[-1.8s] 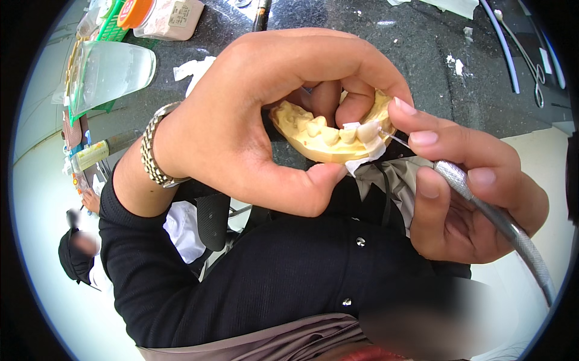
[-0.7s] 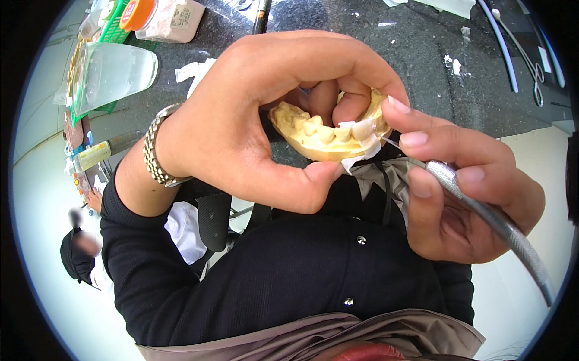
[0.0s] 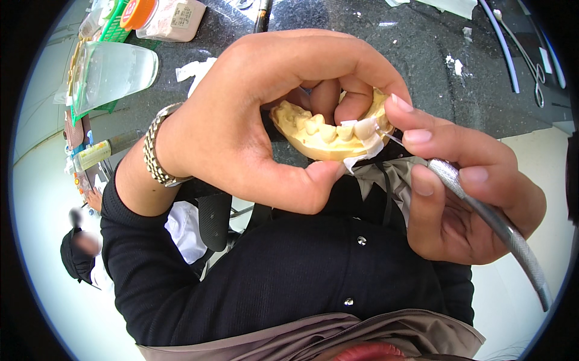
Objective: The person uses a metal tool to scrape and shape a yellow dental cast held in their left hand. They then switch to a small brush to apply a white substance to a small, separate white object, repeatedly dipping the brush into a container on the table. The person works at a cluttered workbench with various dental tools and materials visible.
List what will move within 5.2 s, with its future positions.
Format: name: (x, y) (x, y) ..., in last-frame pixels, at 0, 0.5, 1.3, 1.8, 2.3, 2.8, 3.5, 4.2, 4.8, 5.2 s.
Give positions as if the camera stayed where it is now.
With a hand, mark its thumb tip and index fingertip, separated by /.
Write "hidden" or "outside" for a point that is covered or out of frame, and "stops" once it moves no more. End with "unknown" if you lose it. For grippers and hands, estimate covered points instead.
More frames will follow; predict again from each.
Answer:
yellow dental cast: (329, 140) (325, 140) (354, 146) (349, 150) (355, 151) (357, 146) (365, 147) (376, 147) stops
metal carving tool: (479, 208) (476, 208) (504, 203) (492, 208) (490, 204) (493, 207) (502, 204) (485, 206) stops
small tooth piece with white paper strip: (366, 134) (361, 134) (389, 140) (380, 150) (385, 150) (390, 145) (396, 145) stops
left hand: (327, 178)/(369, 93) (321, 174)/(361, 92) (353, 178)/(389, 99) (347, 182)/(403, 114) (347, 178)/(405, 115) (351, 178)/(406, 111) (364, 184)/(407, 112) (367, 172)/(418, 102) stops
right hand: (417, 172)/(470, 156) (409, 173)/(465, 150) (441, 176)/(498, 161) (430, 186)/(495, 166) (429, 187)/(496, 166) (433, 183)/(501, 165) (442, 186)/(506, 166) (434, 187)/(493, 173) (436, 187)/(496, 173) (432, 190)/(493, 175)

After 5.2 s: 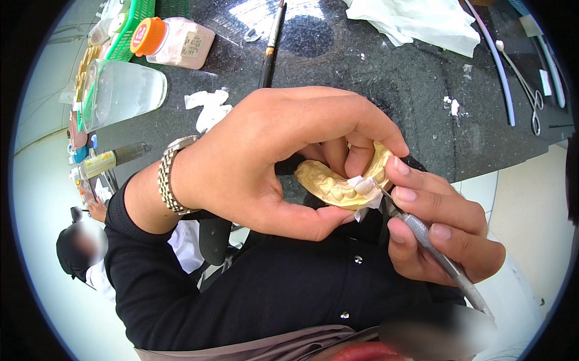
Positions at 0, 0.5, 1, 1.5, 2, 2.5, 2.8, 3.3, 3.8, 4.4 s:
yellow dental cast: (342, 190) (345, 191) (344, 191) (350, 186) (352, 160) (334, 125) (328, 122) (378, 145) (328, 163) (258, 234)
metal carving tool: (435, 250) (436, 251) (440, 251) (472, 233) (488, 222) (394, 193) (414, 193) (510, 189) (494, 164) (566, 223)
small tooth piece with white paper strip: (364, 188) (365, 189) (364, 189) (370, 185) (346, 193) (360, 147) (362, 128) (447, 149) (371, 136) (295, 239)
left hand: (333, 209)/(382, 146) (334, 210)/(384, 147) (335, 209)/(385, 146) (342, 208)/(388, 142) (333, 201)/(372, 129) (335, 163)/(343, 74) (318, 156)/(339, 65) (275, 181)/outside (239, 66)/(412, 182) (188, 323)/(390, 123)
right hand: (388, 231)/(447, 223) (392, 230)/(449, 227) (394, 231)/(452, 223) (427, 224)/(469, 201) (506, 285)/(503, 217) (313, 167)/(386, 152) (337, 149)/(404, 141) (444, 168)/(493, 132) (394, 165)/(457, 129) unknown

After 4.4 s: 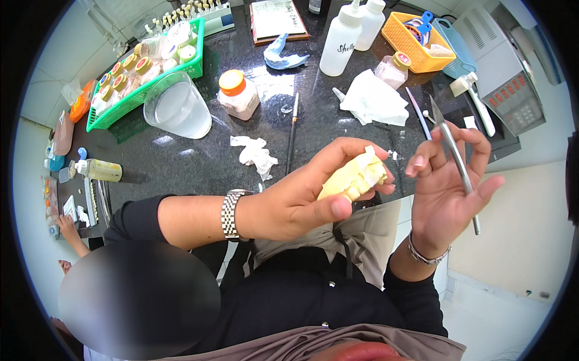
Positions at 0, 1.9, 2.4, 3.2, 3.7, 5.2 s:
yellow dental cast: (354, 178) hidden hidden hidden hidden (358, 221)
metal carving tool: (458, 162) (431, 237) (425, 236) (421, 235) (419, 238) (459, 165)
small tooth piece with white paper strip: (371, 171) hidden hidden hidden hidden (375, 230)
right hand: (504, 177)/(458, 140) (423, 250)/(438, 228) (418, 251)/(434, 230) (410, 250)/(431, 232) (403, 250)/(430, 235) (458, 150)/(458, 139)

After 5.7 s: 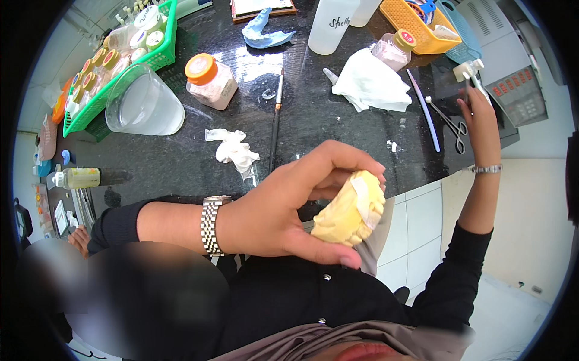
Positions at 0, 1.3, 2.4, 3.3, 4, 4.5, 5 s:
yellow dental cast: (349, 210) (346, 211) (340, 219) (341, 236) (344, 246) stops
metal carving tool: (469, 94) (465, 115) stops
small tooth piece with white paper strip: (369, 214) (360, 193) (362, 205) (372, 229) (376, 241) stops
left hand: (348, 275)/(378, 170) (323, 192)/(389, 186) (331, 187)/(382, 226) (351, 284)/(379, 210) (341, 307)/(382, 219) stops
right hand: (463, 102)/(466, 95) (384, 200)/(391, 193) (399, 204)/(397, 182) (367, 231)/(383, 232) (363, 251)/(378, 245) (363, 243)/(379, 245) (362, 244)/(379, 243)

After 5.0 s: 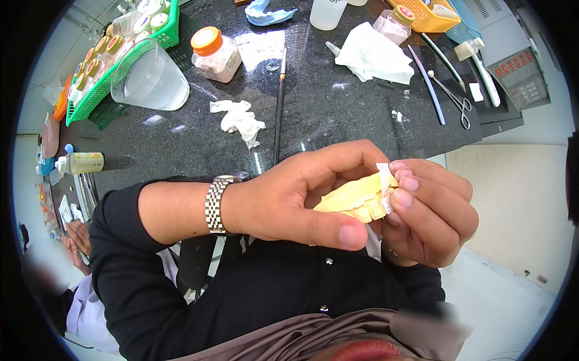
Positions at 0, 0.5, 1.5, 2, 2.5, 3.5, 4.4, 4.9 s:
yellow dental cast: (355, 199) (355, 198) (356, 200) (358, 200) (357, 199) (356, 198) (338, 104) (346, 107)
small tooth piece with white paper strip: (387, 194) (387, 195) (389, 195) (391, 196) (391, 196) (395, 199) (419, 137) (426, 145)
right hand: (372, 203)/(390, 194) (373, 201)/(390, 197) (374, 203)/(395, 199) (375, 199)/(394, 197) (376, 198)/(394, 198) (377, 206)/(400, 202) (419, 139)/(431, 131) (428, 149)/(438, 141)

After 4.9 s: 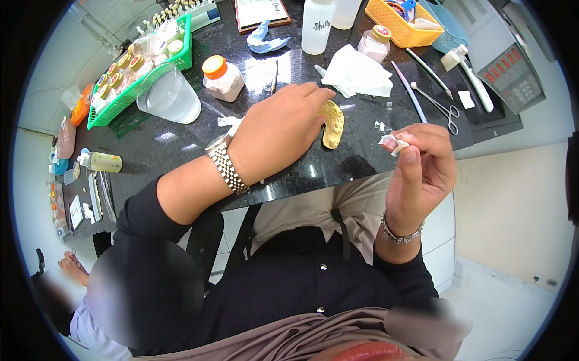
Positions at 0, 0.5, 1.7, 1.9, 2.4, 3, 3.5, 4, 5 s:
small tooth piece with white paper strip: (396, 144) (416, 164) (367, 207) (330, 189) (234, 141) (222, 216) (271, 172) (265, 179) (346, 171)
small black-handled brush: (274, 87) (274, 87) (274, 87) (274, 87) (271, 124) (263, 96) (414, 59) (198, 14) (437, 104)
left hand: (320, 119)/(330, 95) (345, 151)/(357, 115) (355, 221)/(349, 206) (324, 200)/(316, 187) (212, 148)/(233, 133) (201, 221)/(220, 202) (262, 180)/(266, 172) (256, 181)/(255, 176) (342, 174)/(335, 167)
right hand: (399, 148)/(406, 140) (418, 168)/(429, 159) (361, 216)/(385, 211) (331, 202)/(346, 189) (285, 126)/(285, 126) (285, 131)/(273, 125) (442, 66)/(440, 52) (179, 26)/(181, 19) (421, 99)/(430, 95)

